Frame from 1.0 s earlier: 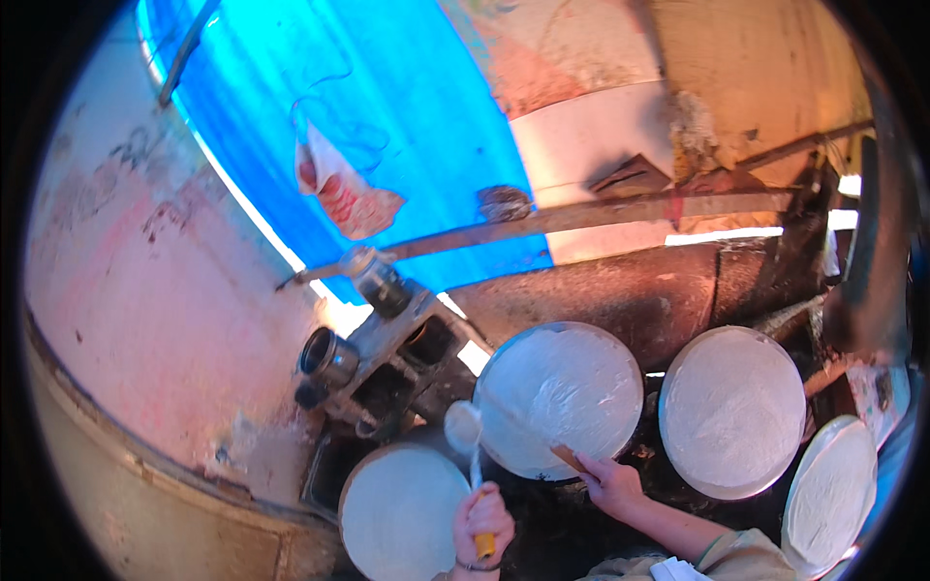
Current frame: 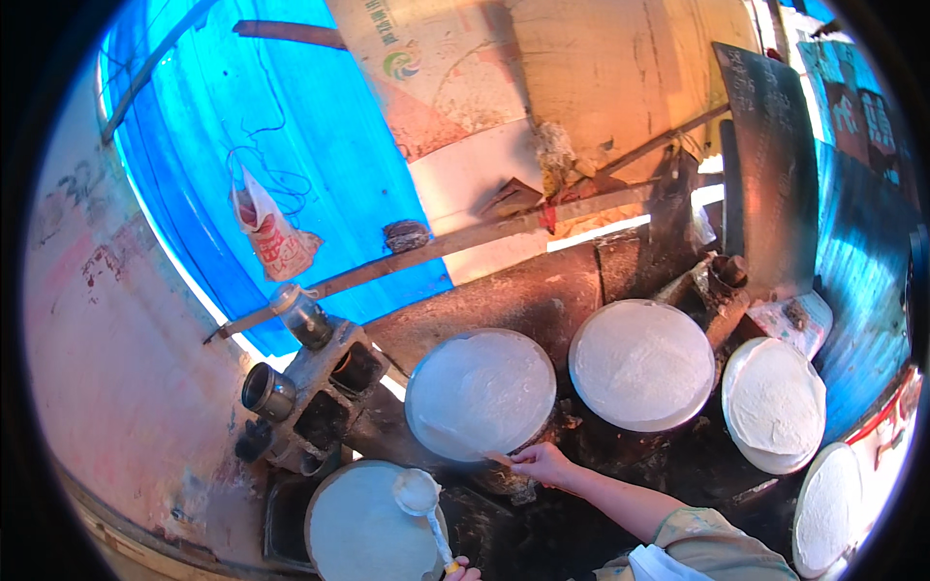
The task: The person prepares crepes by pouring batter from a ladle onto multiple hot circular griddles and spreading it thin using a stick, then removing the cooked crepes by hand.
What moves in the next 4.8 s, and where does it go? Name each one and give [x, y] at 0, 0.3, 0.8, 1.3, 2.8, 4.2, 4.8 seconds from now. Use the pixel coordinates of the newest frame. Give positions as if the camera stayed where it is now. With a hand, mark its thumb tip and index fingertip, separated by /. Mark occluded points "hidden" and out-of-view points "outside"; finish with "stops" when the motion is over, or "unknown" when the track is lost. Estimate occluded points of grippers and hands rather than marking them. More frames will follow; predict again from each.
metal ladle with yellow handle: [432, 520] [444, 498] [689, 414] [721, 406] [827, 436] outside outside
long flat spreading stick with wooden handle: [480, 449] [543, 458] [826, 405] [817, 375] hidden outside outside
left hand: [457, 570]/[462, 568] [475, 542]/[479, 544] [674, 473]/[691, 464] [705, 467]/[718, 463] [798, 486]/[808, 484] outside outside
right hand: [520, 458]/[518, 451] [584, 489]/[582, 484] [804, 448]/[802, 457] [804, 421]/[802, 429] unknown

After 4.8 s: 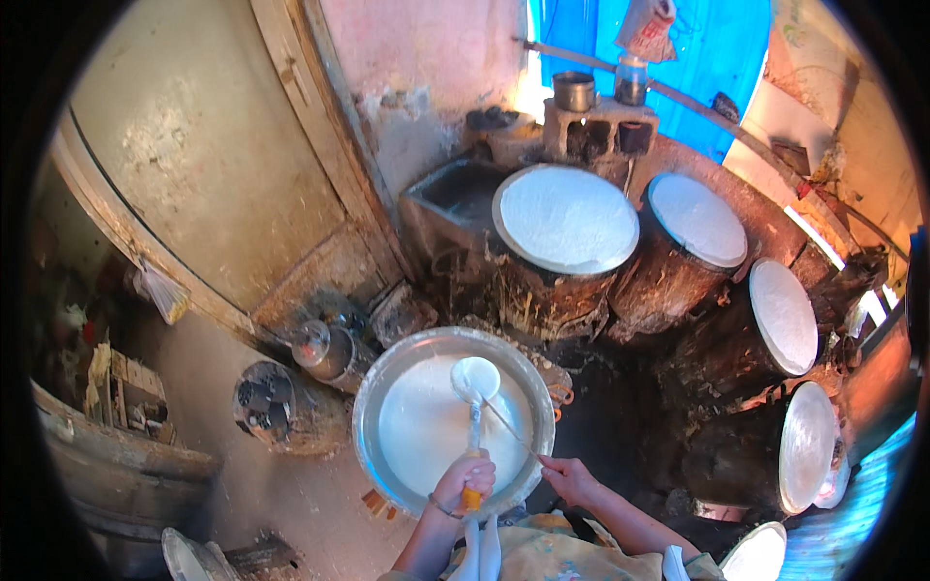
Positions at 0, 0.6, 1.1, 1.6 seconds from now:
metal ladle with yellow handle: [475, 417] [334, 334] [404, 422] [453, 443]
long flat spreading stick with wooden handle: [516, 433] [419, 319] [497, 358] [513, 417]
left hand: [486, 461]/[478, 461] [388, 465]/[381, 437] [414, 502]/[428, 486] [464, 497]/[470, 482]
right hand: [543, 470]/[536, 456] [532, 438]/[523, 404] [554, 453]/[554, 427] [561, 479]/[560, 462]

